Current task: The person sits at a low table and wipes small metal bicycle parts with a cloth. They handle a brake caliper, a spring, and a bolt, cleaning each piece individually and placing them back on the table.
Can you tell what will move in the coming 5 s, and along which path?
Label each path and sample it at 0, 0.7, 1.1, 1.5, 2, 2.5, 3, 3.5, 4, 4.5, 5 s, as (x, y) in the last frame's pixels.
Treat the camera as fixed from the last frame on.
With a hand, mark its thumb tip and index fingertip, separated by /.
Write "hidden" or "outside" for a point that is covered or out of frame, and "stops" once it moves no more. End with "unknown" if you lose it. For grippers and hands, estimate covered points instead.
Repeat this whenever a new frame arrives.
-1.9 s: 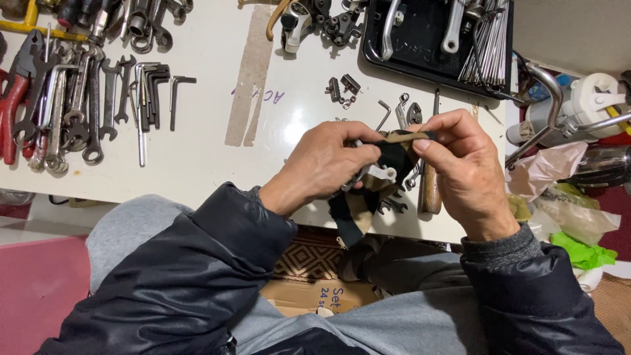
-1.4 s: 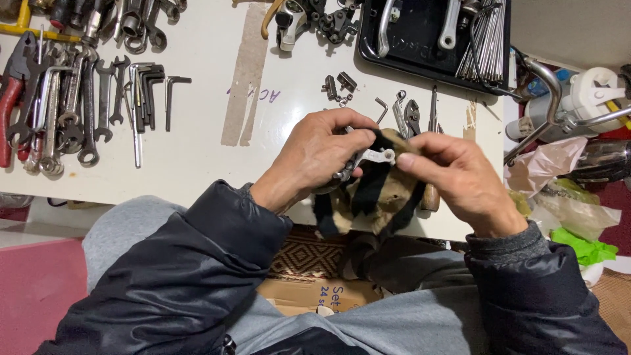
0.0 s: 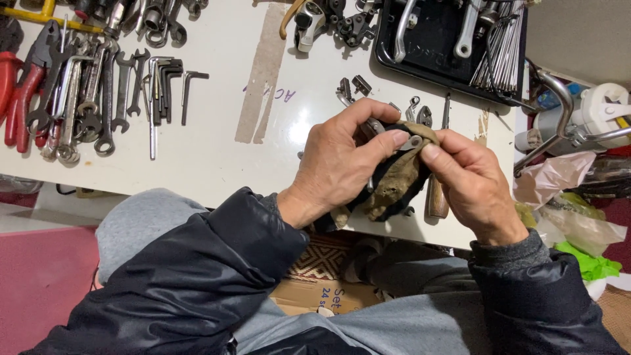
black and tan striped cloth: (394, 176) (412, 169) (409, 156) (404, 169) (392, 166) (393, 163) (398, 165) (402, 162) (395, 165) (409, 156) (395, 171)
silver bicycle brake caliper: (379, 138) (387, 133) (380, 130) (377, 141) (374, 135) (375, 152) (375, 155) (384, 158) (380, 155) (367, 139) (376, 143)
left hand: (402, 130)/(398, 113) (405, 132)/(407, 119) (408, 137)/(411, 118) (400, 132)/(405, 124) (395, 130)/(399, 122) (389, 120)/(399, 112) (387, 119)/(393, 109) (396, 130)/(401, 124) (389, 125)/(395, 120) (372, 111)/(376, 101) (390, 134)/(388, 111)
right hand: (420, 148)/(408, 145) (444, 133)/(423, 119) (421, 152)/(419, 133) (421, 139)/(431, 146) (404, 146)/(404, 141) (414, 142)/(409, 132) (429, 124)/(430, 118) (412, 123)/(417, 125) (403, 133)/(403, 134) (443, 122)/(446, 114) (405, 135)/(406, 133)

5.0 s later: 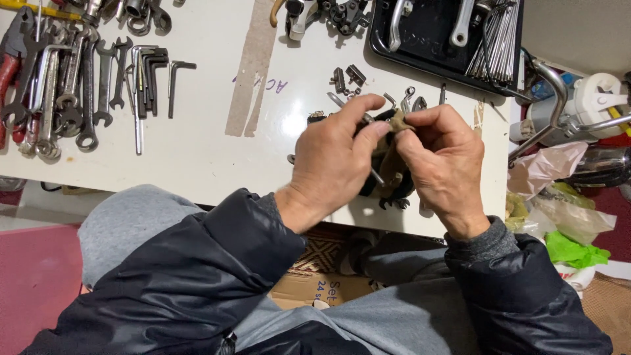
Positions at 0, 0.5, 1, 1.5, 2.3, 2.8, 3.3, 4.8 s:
black and tan striped cloth: (390, 163) (386, 157) (396, 156) (392, 159) (389, 159) (395, 156) (392, 156) (408, 148)
silver bicycle brake caliper: (371, 134) (367, 128) (375, 130) (368, 139) (369, 129) (375, 127) (373, 124) (379, 145)
left hand: (385, 125)/(383, 100) (379, 118)/(380, 98) (385, 129)/(384, 103) (377, 116)/(379, 104) (381, 125)/(383, 107) (384, 128)/(383, 107) (383, 122)/(384, 105) (390, 120)/(387, 112)
right hand: (401, 125)/(402, 123) (401, 120)/(405, 118) (418, 118)/(428, 116) (408, 124)/(419, 120) (405, 131)/(408, 126) (414, 118)/(428, 116) (404, 126)/(417, 119) (429, 117)/(448, 113)

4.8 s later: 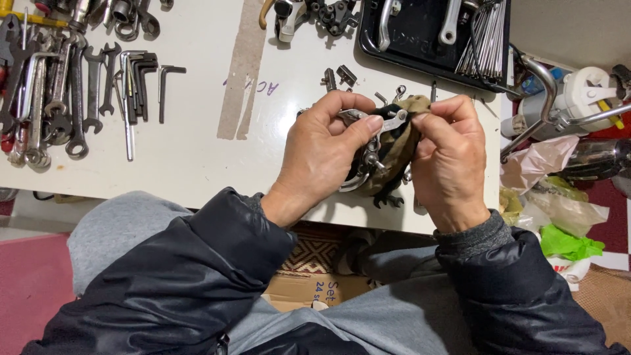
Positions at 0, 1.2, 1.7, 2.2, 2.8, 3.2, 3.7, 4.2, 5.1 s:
black and tan striped cloth: (396, 148) (472, 115) (456, 119) (502, 114) stops
silver bicycle brake caliper: (369, 146) (328, 106) (333, 103) (353, 100) (365, 102) (375, 97) (343, 143) (319, 107) (301, 108)
left hand: (379, 121)/(375, 113) (323, 69)/(296, 48) (325, 74)/(312, 50) (331, 85)/(327, 62) (336, 105)/(342, 114) (309, 58)/(320, 76) (349, 119)/(353, 139) (326, 82)/(331, 90) (313, 101)/(305, 95)
right hand: (417, 116)/(436, 112) (572, 79)/(585, 86) (500, 93)/(499, 91) (353, 141)/(351, 127) (391, 116)/(384, 107) (405, 106)/(393, 93) (372, 125)/(362, 112) (376, 114)/(374, 102) (336, 130)/(338, 124)

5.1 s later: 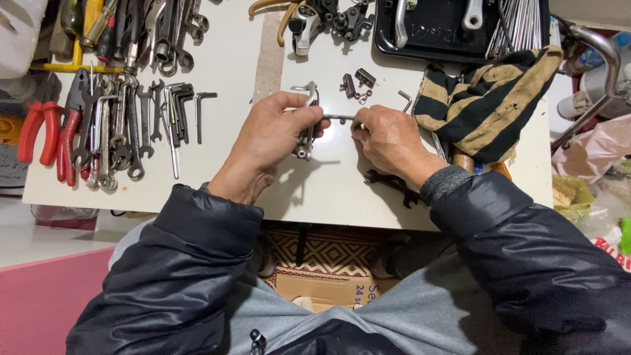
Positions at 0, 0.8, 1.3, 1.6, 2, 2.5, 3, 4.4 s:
black and tan striped cloth: (485, 106) (485, 106) (506, 100) (499, 114) (448, 126) (462, 115) (439, 123) (418, 127)
silver bicycle brake caliper: (310, 120) (318, 124) (315, 119) (303, 131) stops
left hand: (321, 112)/(315, 106) (318, 137)/(313, 126) (325, 128)/(307, 119) (403, 127)/(385, 124) (393, 146)/(391, 138) (400, 147)/(406, 131) (400, 149)/(403, 128) (394, 148)/(397, 128)
right hand: (356, 134)/(357, 128) (442, 149)/(432, 112) (478, 135)/(473, 127) (452, 149)/(451, 142) (432, 179)/(418, 163) (428, 144)/(429, 138) (420, 147)/(418, 141) (412, 145)/(412, 141)

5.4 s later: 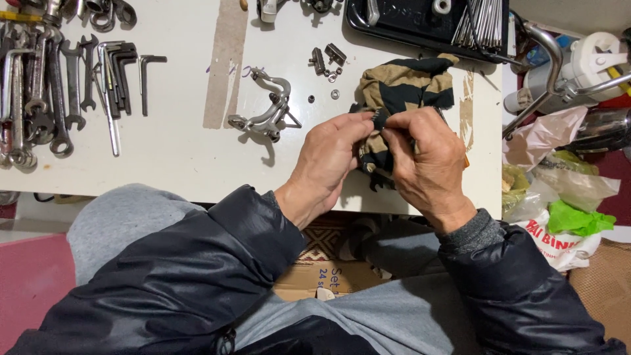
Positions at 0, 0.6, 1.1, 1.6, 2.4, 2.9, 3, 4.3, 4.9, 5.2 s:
left hand: (369, 128)/(373, 116) (382, 125)/(382, 126) (378, 132)/(382, 127) (379, 134)/(379, 125) (380, 126)/(381, 129) (381, 127)/(382, 128) (382, 127)/(383, 128) (388, 130)/(383, 131) (383, 134)/(381, 132) (385, 128)/(383, 124)
right hand: (388, 125)/(386, 121) (389, 131)/(386, 133) (398, 128)/(393, 129) (395, 131)/(388, 124) (396, 130)/(394, 129) (401, 127)/(398, 127) (401, 128)/(399, 127) (397, 134)/(389, 131) (401, 136)/(394, 135) (400, 132)/(397, 127)

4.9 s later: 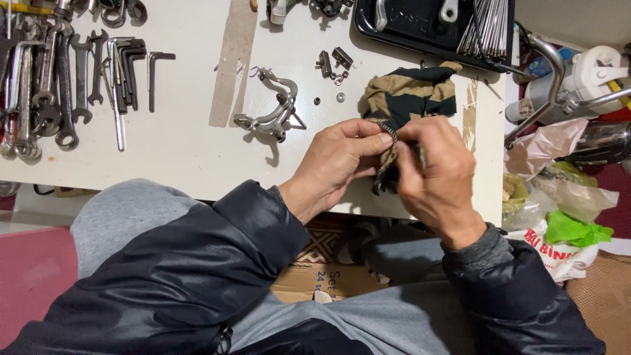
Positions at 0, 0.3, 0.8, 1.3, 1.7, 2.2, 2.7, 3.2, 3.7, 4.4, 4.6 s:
black and tan striped cloth: (410, 101) (410, 99) (410, 100) (407, 101) (408, 103) (408, 103) (404, 105) (400, 105) (395, 113) (384, 128) (384, 128)
silver bicycle brake caliper: (276, 108) (276, 108) (276, 108) (276, 108) (276, 108) (276, 108) (276, 108) (276, 108) (276, 108) (285, 96) (287, 97)
small metal spacer ring: hidden (403, 128) (397, 134) (399, 133) (400, 133) (402, 132) (397, 134) (391, 135) (413, 127) stops
left hand: (389, 137)/(387, 135) (392, 131)/(389, 127) (389, 131)/(387, 127) (391, 135)/(386, 132) (395, 137)/(389, 134) (393, 134)/(386, 132) (394, 141)/(382, 139) (380, 134)/(377, 132) (368, 137)/(347, 103) (300, 91)/(273, 79) (292, 94)/(289, 93)
right hand: (407, 140)/(400, 138) (407, 135)/(404, 130) (401, 135)/(400, 125) (407, 139)/(399, 134) (407, 140)/(402, 138) (404, 141)/(405, 134) (388, 138)/(396, 137) (395, 138)/(399, 133) (413, 128)/(417, 130) (413, 130)/(414, 114) (408, 131)/(408, 117)

